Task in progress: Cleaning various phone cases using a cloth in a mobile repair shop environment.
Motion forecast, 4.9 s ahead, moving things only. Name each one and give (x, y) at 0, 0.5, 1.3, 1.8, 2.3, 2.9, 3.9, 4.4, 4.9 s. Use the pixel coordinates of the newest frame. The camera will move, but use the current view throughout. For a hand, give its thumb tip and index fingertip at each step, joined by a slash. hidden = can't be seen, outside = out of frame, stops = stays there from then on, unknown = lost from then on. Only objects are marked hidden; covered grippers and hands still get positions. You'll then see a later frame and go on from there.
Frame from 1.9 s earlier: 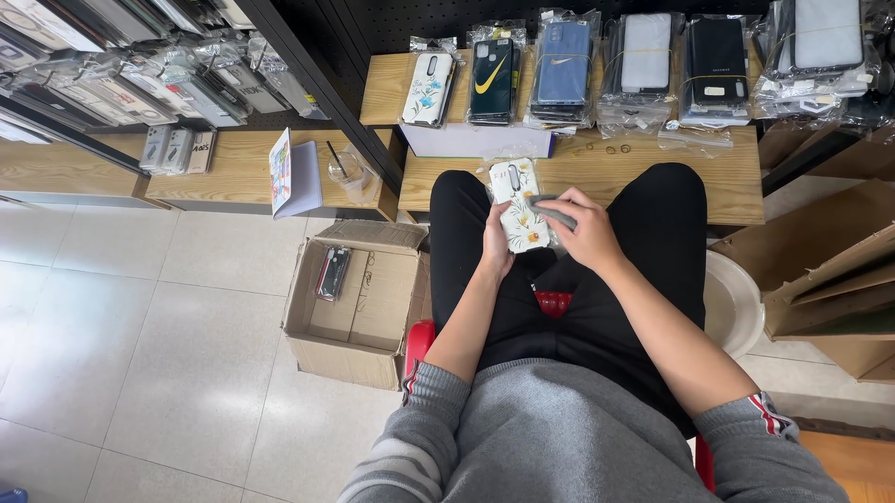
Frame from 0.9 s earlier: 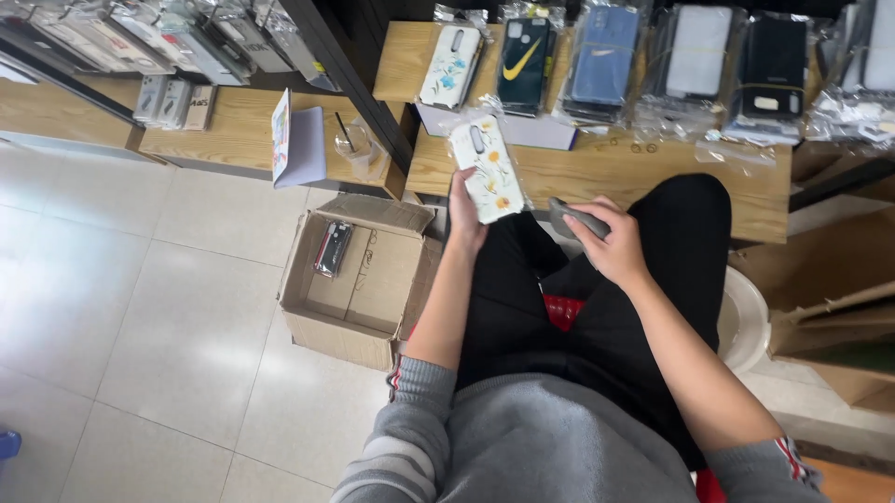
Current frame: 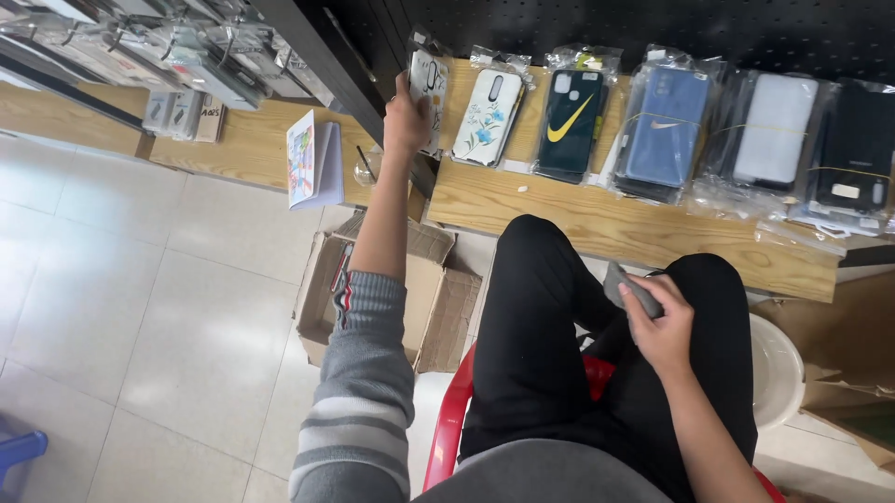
white phone case with small yellow flowers: (427, 98) (413, 234) (463, 214) (478, 192) stops
white phone case with blue flowers: (488, 117) (488, 117) (488, 117) (488, 117) (488, 117) (488, 117) (488, 117) (488, 117) (497, 100)
grey cleaning cloth: (629, 291) (616, 282) (635, 277) (643, 281) (742, 305) (846, 320) (816, 305) (698, 229) (695, 230)
left hand: (421, 99)/(409, 75) (411, 231)/(398, 223) (465, 217)/(449, 205) (468, 196)/(460, 193) (463, 199)/(450, 191) (444, 379)/(454, 367) (410, 254)/(415, 246) (513, 133)/(465, 117) (509, 114)/(480, 109)
right hand: (623, 289)/(626, 276) (610, 274)/(612, 268) (629, 268)/(633, 264) (641, 276)/(642, 268) (750, 300)/(764, 293) (852, 313)/(866, 309) (833, 301)/(841, 293) (696, 219)/(696, 215) (693, 221)/(694, 216)

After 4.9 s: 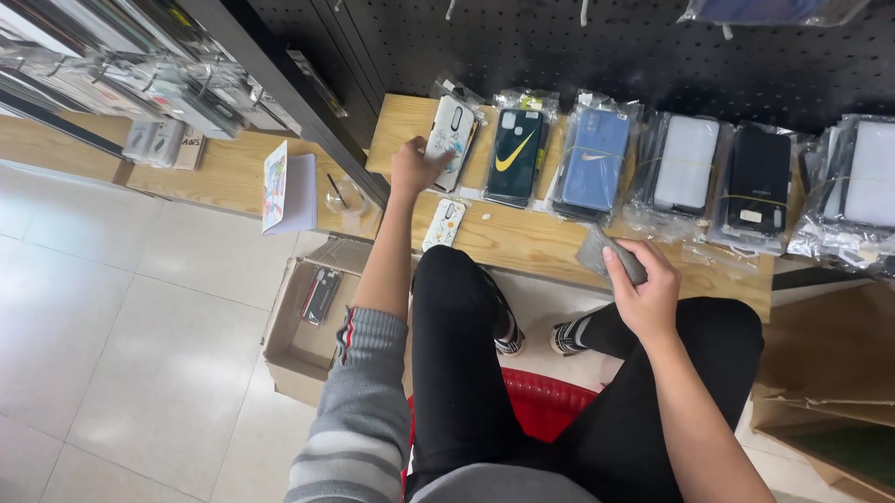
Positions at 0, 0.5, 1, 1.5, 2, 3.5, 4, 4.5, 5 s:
white phone case with blue flowers: (449, 142) (559, 242) (556, 250) (555, 246) (584, 279) (555, 252) (571, 261) (587, 284) (553, 251)
grey cleaning cloth: (610, 257) (622, 254) (574, 270) (560, 282) (620, 257) (581, 268) (608, 257) (630, 254) (579, 270)
left hand: (456, 155)/(432, 151) (562, 257)/(548, 225) (550, 236)/(541, 241) (570, 224)/(566, 237) (574, 250)/(580, 250) (548, 260)/(550, 239) (573, 268)/(573, 246) (585, 296)/(598, 263) (550, 254)/(553, 228)
right hand: (607, 249)/(608, 245) (621, 251)/(623, 242) (571, 276)/(563, 264) (556, 292)/(547, 280) (614, 257)/(611, 244) (582, 277)/(572, 263) (606, 263)/(602, 251) (622, 249)/(622, 239) (574, 274)/(569, 266)

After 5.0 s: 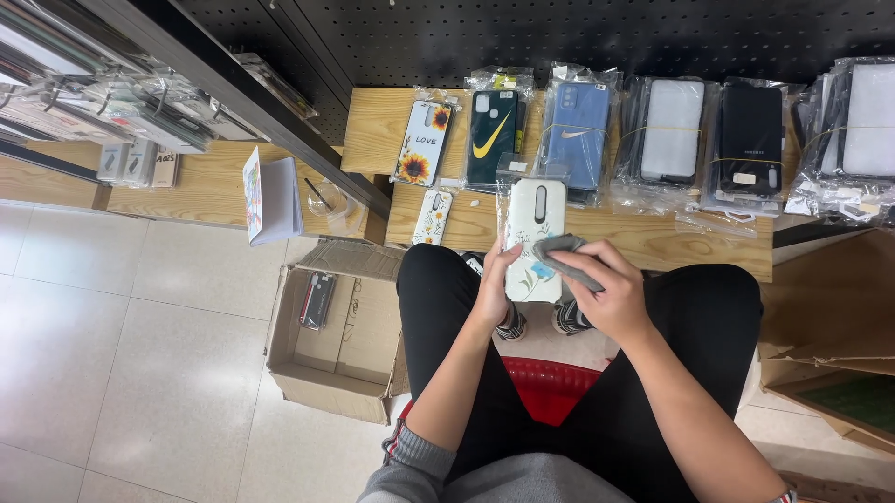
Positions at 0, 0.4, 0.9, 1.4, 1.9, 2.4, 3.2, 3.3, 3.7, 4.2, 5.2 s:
white phone case with blue flowers: (536, 240) (562, 263) (516, 229) (529, 235) (532, 235) (554, 250) (578, 264) (578, 267) (572, 265) (551, 250) (498, 224)
grey cleaning cloth: (565, 258) (617, 238) (555, 266) (550, 268) (570, 259) (601, 243) (631, 234) (627, 236) (629, 235) (599, 243) (533, 281)
left hand: (532, 246)/(534, 215) (560, 270)/(560, 244) (504, 236)/(498, 216) (527, 234)/(515, 205) (519, 237)/(505, 213) (537, 248)/(533, 222) (585, 293)/(584, 244) (584, 294)/(585, 247) (582, 289)/(580, 241) (550, 262)/(553, 236) (467, 220)/(509, 205)
right hand: (560, 262)/(553, 255) (606, 236)/(602, 226) (550, 272)/(541, 264) (551, 276)/(536, 267) (568, 263)/(560, 251) (590, 242)/(590, 235) (621, 225)/(623, 217) (615, 229)/(617, 221) (619, 226)/(619, 218) (589, 245)/(590, 235) (538, 290)/(521, 283)

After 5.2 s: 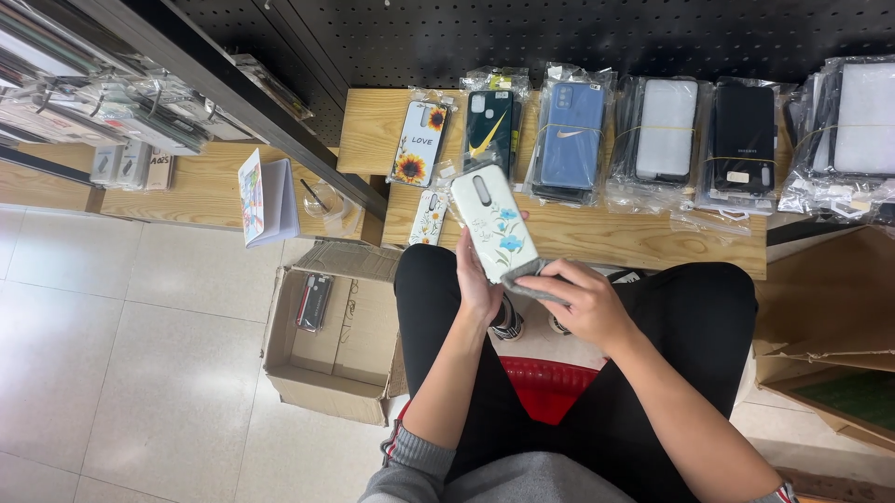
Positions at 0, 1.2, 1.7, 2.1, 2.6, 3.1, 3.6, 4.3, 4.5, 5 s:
white phone case with blue flowers: (495, 224) (534, 242) (552, 262) (540, 252) (556, 268) (541, 253) (510, 234) (537, 246) (535, 246) (550, 260)
grey cleaning cloth: (530, 281) (550, 266) (562, 261) (547, 269) (605, 240) (567, 253) (555, 266) (574, 260) (560, 270) (569, 260)
left hand: (464, 220)/(506, 205) (489, 233)/(523, 231) (530, 234)/(557, 234) (502, 222)/(563, 233) (569, 272)/(582, 271) (550, 243)/(543, 249) (507, 223)/(500, 205) (522, 233)/(536, 239) (524, 229)/(523, 204) (548, 252)/(559, 224)
right hand: (535, 290)/(518, 283) (548, 268)/(536, 263) (556, 267)/(546, 254) (544, 280)/(533, 268) (597, 232)/(597, 224) (566, 259)/(558, 246) (549, 271)/(545, 262) (561, 262)/(562, 255) (547, 269)/(545, 263) (560, 255)/(558, 249)

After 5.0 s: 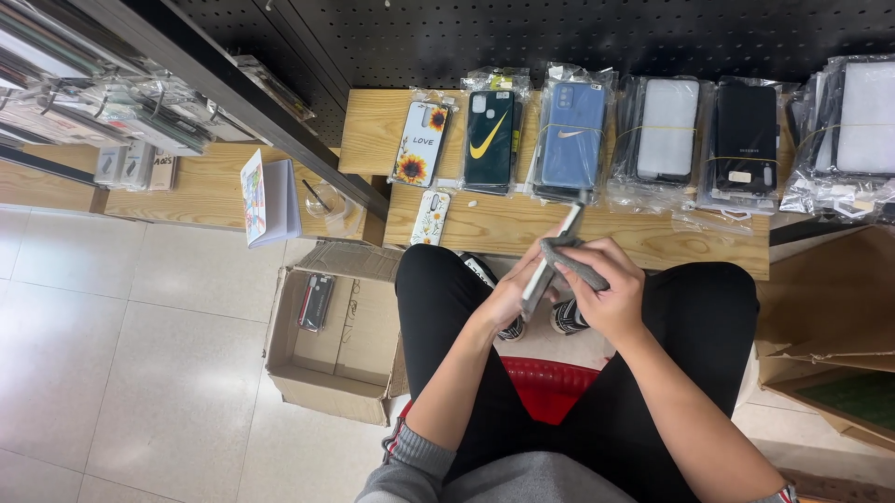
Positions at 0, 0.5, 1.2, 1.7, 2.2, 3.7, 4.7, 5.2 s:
white phone case with blue flowers: (551, 260) (556, 269) (549, 263) (543, 254) (515, 238) (528, 247) (515, 226) (511, 226)
grey cleaning cloth: (569, 260) (581, 251) (600, 241) (589, 247) (540, 275) (536, 283) (561, 253) (578, 245)
left hand: (549, 252)/(559, 224) (553, 256)/(571, 242) (548, 241)/(568, 241) (515, 241)/(531, 246) (485, 223)/(534, 214) (520, 231)/(541, 214) (503, 222)/(510, 210) (498, 224)/(504, 210)
right hand: (560, 255)/(558, 250) (573, 250)/(575, 241) (587, 238)/(587, 228) (582, 249)/(579, 238) (537, 282)/(526, 273) (532, 283)/(520, 276) (560, 259)/(552, 249) (576, 250)/(572, 237)

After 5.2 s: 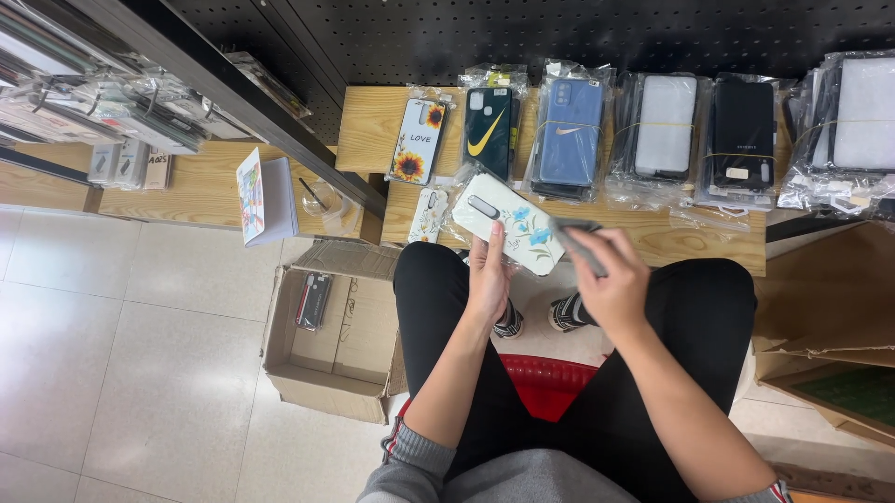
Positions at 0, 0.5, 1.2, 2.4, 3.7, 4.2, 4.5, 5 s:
white phone case with blue flowers: (510, 224) (359, 207) (421, 218) (429, 217) stops
sunflower LOVE phone case: (417, 140) (417, 140) (417, 140) (417, 140) (519, 242) (519, 242) (537, 257) (515, 243)
grey cleaning cloth: (578, 242) (585, 242) (579, 237) (586, 239) (535, 263) (528, 273) (568, 246) (526, 278)
left hand: (497, 221)/(503, 207) (347, 198)/(358, 195) (410, 222)/(407, 214) (442, 173)/(392, 148) (520, 223)/(519, 220) (509, 223)/(517, 220) (516, 237)/(538, 238) (489, 229)/(521, 228)
right hand: (575, 247)/(571, 234) (578, 236)/(579, 230) (573, 232)/(579, 223) (580, 233)/(582, 225) (540, 268)/(529, 262) (534, 284)/(519, 274) (568, 255)/(555, 240) (527, 285)/(510, 276)

